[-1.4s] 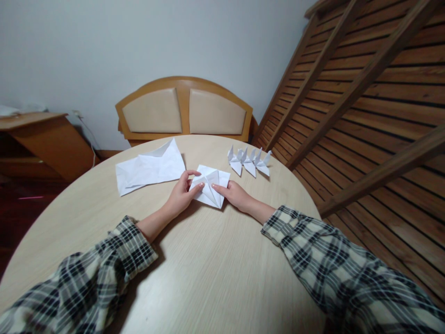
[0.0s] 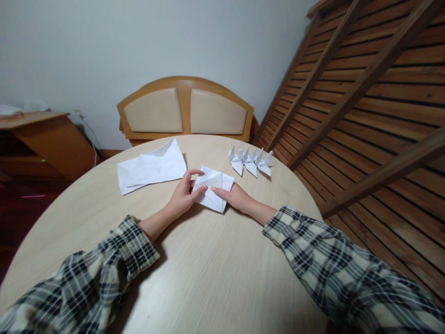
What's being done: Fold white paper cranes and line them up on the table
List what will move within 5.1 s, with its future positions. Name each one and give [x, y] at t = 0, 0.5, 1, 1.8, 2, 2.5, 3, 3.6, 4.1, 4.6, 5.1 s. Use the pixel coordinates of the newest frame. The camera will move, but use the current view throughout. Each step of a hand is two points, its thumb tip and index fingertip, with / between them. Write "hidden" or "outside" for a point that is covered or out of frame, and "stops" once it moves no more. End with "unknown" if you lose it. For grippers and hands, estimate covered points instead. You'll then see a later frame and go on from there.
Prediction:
partly folded white origami paper: [213, 189] [213, 189] [214, 188] [209, 196] [210, 196] [209, 197] [206, 191] [204, 188] [204, 187] [205, 180] [206, 179]
left hand: [208, 187]/[203, 176] [209, 188]/[203, 176] [201, 181]/[203, 175] [208, 186]/[206, 189] [209, 187]/[206, 191] [207, 186]/[203, 192] [200, 181]/[196, 188] [198, 178]/[192, 187] [197, 177]/[194, 184] [194, 173]/[190, 186] [199, 179]/[198, 188]
right hand: [210, 189]/[207, 181] [211, 187]/[208, 181] [211, 188]/[208, 181] [209, 196]/[205, 190] [209, 196]/[205, 189] [209, 198]/[204, 190] [209, 198]/[208, 199] [210, 202]/[210, 200] [210, 199]/[214, 200] [210, 194]/[214, 195] [209, 193]/[213, 194]

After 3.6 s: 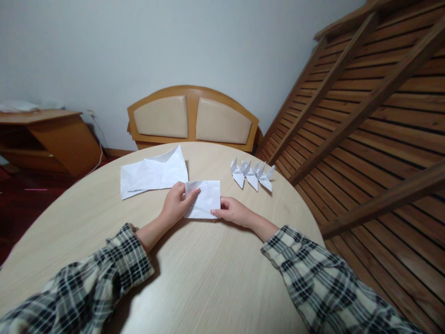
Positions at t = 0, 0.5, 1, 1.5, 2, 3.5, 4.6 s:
partly folded white origami paper: [203, 199] [203, 198] [205, 191] [206, 190] [207, 191] [209, 201] [207, 197]
left hand: [198, 189]/[191, 197] [197, 187]/[194, 194] [194, 184]/[190, 196] [199, 190]/[197, 199] [195, 185]/[196, 198] [203, 193]/[193, 206] [196, 187]/[198, 182]
right hand: [208, 215]/[208, 212] [208, 211]/[213, 212] [209, 206]/[213, 207] [208, 205]/[212, 205] [207, 207]/[211, 210] [216, 199]/[215, 184] [217, 199]/[213, 192]

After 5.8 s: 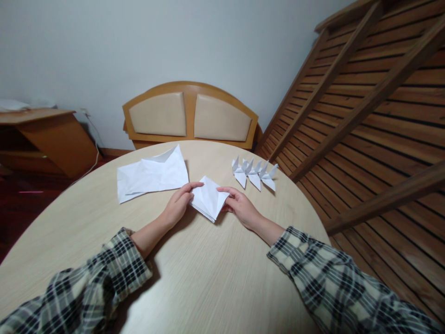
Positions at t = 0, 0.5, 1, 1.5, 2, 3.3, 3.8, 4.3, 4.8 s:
left hand: [192, 196]/[202, 187] [195, 195]/[204, 190] [191, 196]/[204, 190] [197, 196]/[207, 192] [202, 193]/[209, 192] [197, 187]/[206, 194] [198, 188]/[206, 191] [204, 193]/[207, 198] [205, 194]/[204, 198]
right hand: [221, 200]/[216, 190] [223, 205]/[213, 192] [224, 206]/[213, 193] [222, 203]/[215, 190] [221, 199]/[215, 191] [219, 194]/[218, 199] stops

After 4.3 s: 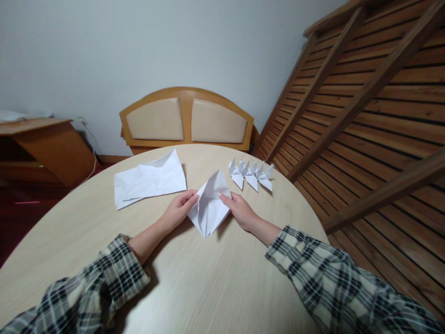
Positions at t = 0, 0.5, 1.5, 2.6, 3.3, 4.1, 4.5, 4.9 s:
partly folded white origami paper: [210, 204] [209, 206] [209, 210] [205, 202] [207, 208] [208, 212] stops
left hand: [201, 196]/[205, 200] [202, 197]/[201, 201] [206, 201]/[204, 206] [198, 195]/[197, 199] [200, 198]/[200, 200] [205, 203]/[202, 203] stops
right hand: [217, 195]/[214, 198] [218, 193]/[214, 197] [220, 192]/[219, 198] [218, 194]/[213, 199] [213, 198]/[211, 201] [211, 208]/[212, 203] stops

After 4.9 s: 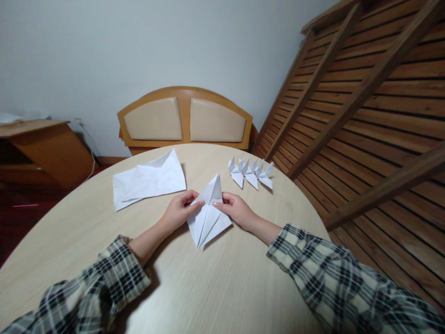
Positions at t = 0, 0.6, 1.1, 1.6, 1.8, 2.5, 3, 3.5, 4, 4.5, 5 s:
partly folded white origami paper: [209, 212] [209, 210] [210, 212] [211, 223] [212, 227] [211, 219] [208, 209] [208, 202] [211, 195] [208, 196] [204, 188]
left hand: [205, 203]/[201, 204] [201, 199]/[199, 189] [199, 203]/[207, 196] [199, 215]/[210, 191] [201, 218]/[210, 194] [200, 208]/[206, 200] [197, 201]/[202, 192] [196, 200]/[201, 190] [205, 209]/[210, 201] [209, 209]/[209, 194] [198, 200]/[200, 195]
right hand: [211, 205]/[213, 204] [212, 201]/[215, 195] [211, 205]/[216, 202] [210, 207]/[210, 209] [211, 203]/[213, 212] [211, 204]/[211, 209] [209, 214]/[208, 204] [211, 210]/[212, 199] [214, 204]/[214, 196] [210, 212]/[209, 192] [210, 210]/[207, 198]

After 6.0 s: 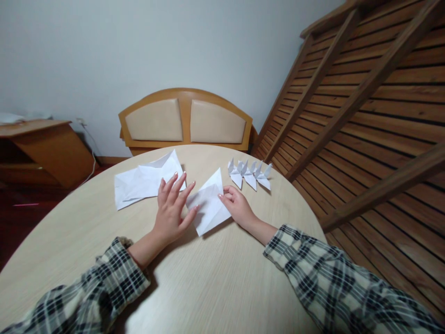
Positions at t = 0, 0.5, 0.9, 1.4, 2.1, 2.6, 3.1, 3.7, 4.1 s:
partly folded white origami paper: [209, 204] [211, 209] stops
left hand: [197, 205]/[198, 183] [207, 236]/[209, 211] [210, 239]/[209, 214] unknown
right hand: [216, 195]/[218, 194] [215, 202]/[212, 190] [217, 209]/[208, 199] [211, 220]/[207, 201] [223, 233]/[210, 204] [224, 229]/[211, 201] [220, 218]/[215, 208] [221, 214]/[219, 216] [224, 221]/[221, 220]

